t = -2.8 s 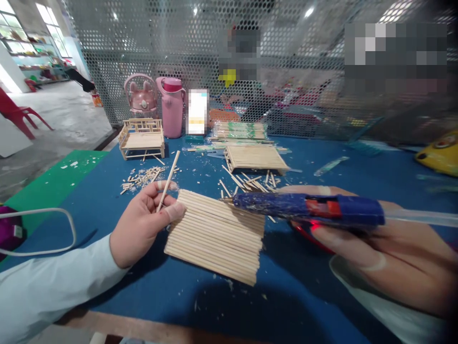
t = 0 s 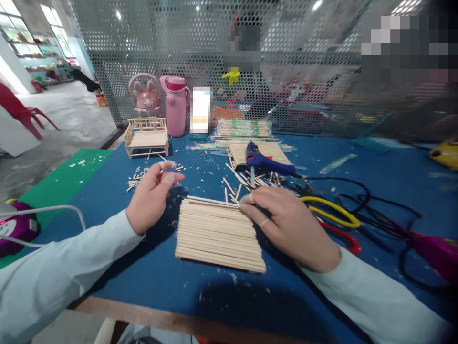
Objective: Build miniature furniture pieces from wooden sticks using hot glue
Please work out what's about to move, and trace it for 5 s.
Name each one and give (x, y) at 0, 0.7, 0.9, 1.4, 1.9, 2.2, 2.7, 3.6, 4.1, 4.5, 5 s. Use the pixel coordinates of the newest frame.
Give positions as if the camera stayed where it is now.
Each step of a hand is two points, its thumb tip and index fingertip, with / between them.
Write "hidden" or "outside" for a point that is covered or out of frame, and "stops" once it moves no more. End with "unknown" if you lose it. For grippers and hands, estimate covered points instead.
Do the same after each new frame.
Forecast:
wooden stick platform with legs: (218, 234) (218, 234) (217, 235) (218, 234) (220, 235) (218, 234) (218, 238) (222, 235) (219, 234) (217, 230) (223, 218)
left hand: (181, 174)/(180, 168) (192, 194)/(183, 182) (193, 194)/(182, 182) (191, 196)/(180, 186) (184, 192)/(181, 185) (190, 198)/(181, 189) (193, 199)/(184, 192) (193, 201)/(189, 188) (189, 198)/(189, 184) (191, 201)/(191, 189) (191, 208)/(205, 202)
right hand: (243, 204)/(244, 211) (244, 204)/(238, 205) (252, 201)/(250, 202) (241, 206)/(241, 212) (246, 200)/(246, 206) (242, 204)/(248, 211) (242, 203)/(247, 212) (241, 203)/(252, 211) (256, 203)/(268, 217) (248, 217)/(255, 220) (253, 229)/(257, 235)

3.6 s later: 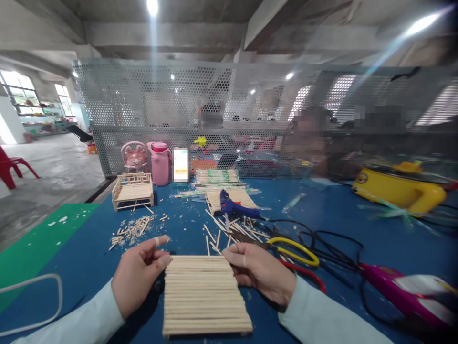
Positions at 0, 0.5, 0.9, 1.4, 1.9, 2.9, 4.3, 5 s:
wooden stick platform with legs: (203, 293) (201, 292) (197, 287) (199, 272) (194, 276) (197, 261) (194, 291) (193, 292)
left hand: (173, 256)/(170, 240) (170, 253)/(170, 237) (170, 257)/(171, 243) (170, 264)/(182, 257) (165, 265)/(179, 260) (167, 269)/(171, 246) (169, 249)/(169, 249) (173, 260)/(174, 262)
right hand: (218, 253)/(229, 260) (228, 252)/(242, 266) (222, 268)/(230, 270) (224, 281)/(227, 287) (219, 282)/(216, 288) (225, 262)/(226, 264) (217, 255)/(215, 258) (240, 219)/(229, 206)

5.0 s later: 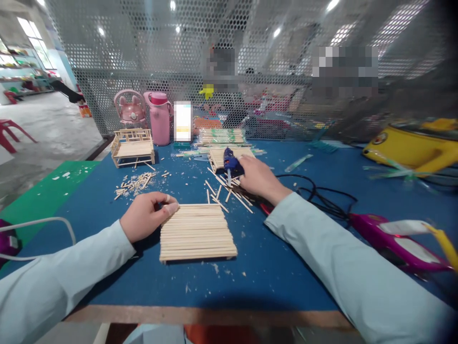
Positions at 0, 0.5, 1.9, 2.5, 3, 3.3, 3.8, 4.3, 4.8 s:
blue hot glue gun: (233, 164) (265, 152) (254, 192) (264, 186) (239, 159) (237, 163) stops
wooden stick platform with legs: (196, 231) (195, 232) (197, 224) (197, 225) (201, 221) (201, 222) (202, 222) (175, 180) (186, 191)
red and yellow handled scissors: (266, 207) (266, 207) (266, 207) (266, 207) (266, 207) (266, 207) (266, 207) (266, 207) (271, 199)
left hand: (178, 207)/(178, 209) (180, 204)/(179, 211) (181, 201)/(169, 212) (179, 201)/(169, 212) (176, 192)/(175, 200) (180, 199)/(175, 205) (181, 201)/(176, 206) (152, 185)/(151, 185) (171, 204)/(167, 197)
right hand: (244, 175)/(235, 163) (259, 155)/(255, 159) (252, 198)/(245, 198) (264, 194)/(255, 192) (242, 165)/(242, 156) (245, 171)/(237, 166) (227, 198)/(214, 196) (220, 211)/(218, 208) (264, 205)/(270, 197)

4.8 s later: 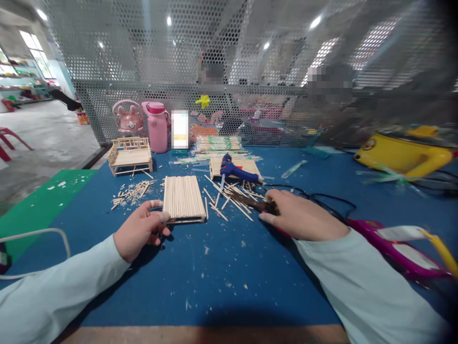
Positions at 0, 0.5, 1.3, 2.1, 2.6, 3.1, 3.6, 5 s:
red and yellow handled scissors: (269, 206) (290, 213) (271, 211) (266, 223) (262, 231) (270, 225) (278, 221) (270, 213)
left hand: (169, 213)/(165, 205) (178, 221)/(169, 211) (178, 224)/(168, 204) (179, 224)/(170, 206) (180, 224)/(171, 206) (178, 223)/(170, 206) (178, 219)/(168, 203) (283, 278)/(246, 228)
right hand: (262, 212)/(268, 204) (232, 203)/(233, 202) (259, 210)/(270, 212) unknown

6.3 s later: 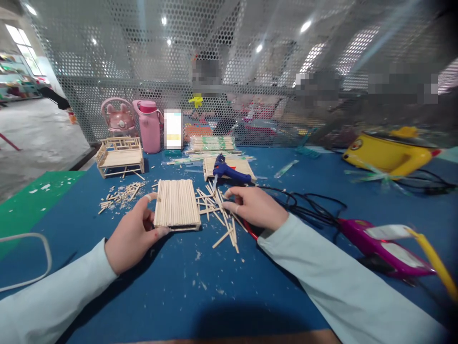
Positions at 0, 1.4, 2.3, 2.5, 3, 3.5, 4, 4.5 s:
thin wooden stick: hidden hidden hidden hidden (202, 207) (166, 222) (177, 223) hidden
left hand: (167, 226)/(161, 197) (164, 224)/(153, 199) (167, 227)/(160, 200) (165, 228)/(160, 200) (167, 234)/(164, 204) (168, 229)/(162, 201) (164, 223)/(164, 224) (164, 226)/(164, 213)
right hand: (221, 203)/(224, 204) (206, 213)/(205, 202) (215, 211)/(220, 212) (217, 218)/(221, 222) (203, 207)/(197, 205) (171, 222)/(174, 223) (184, 225)/(183, 214) (239, 205)/(238, 205)

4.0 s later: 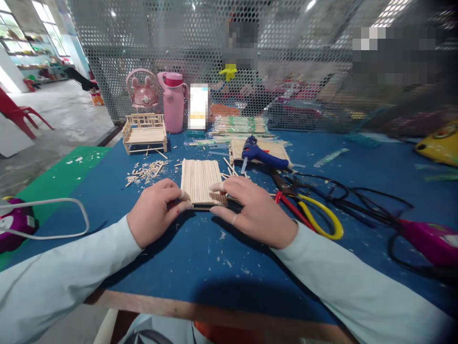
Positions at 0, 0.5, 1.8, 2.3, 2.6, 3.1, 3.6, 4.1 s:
thin wooden stick: hidden hidden (240, 187) (210, 200) (213, 203) (211, 201) (206, 202) (204, 201)
left hand: (189, 203)/(189, 204) (190, 205)/(189, 193) (179, 187)/(177, 174) (181, 191)/(179, 179) (186, 199)/(185, 194) (184, 198)/(186, 197) (185, 199)/(185, 198) (179, 201)/(184, 199)
right hand: (210, 207)/(209, 196) (271, 193)/(269, 192) (259, 188)/(262, 202) (245, 203)/(238, 208) (245, 206)/(237, 208) (244, 206)/(241, 213) (232, 205)/(231, 212) (230, 204)/(233, 211)

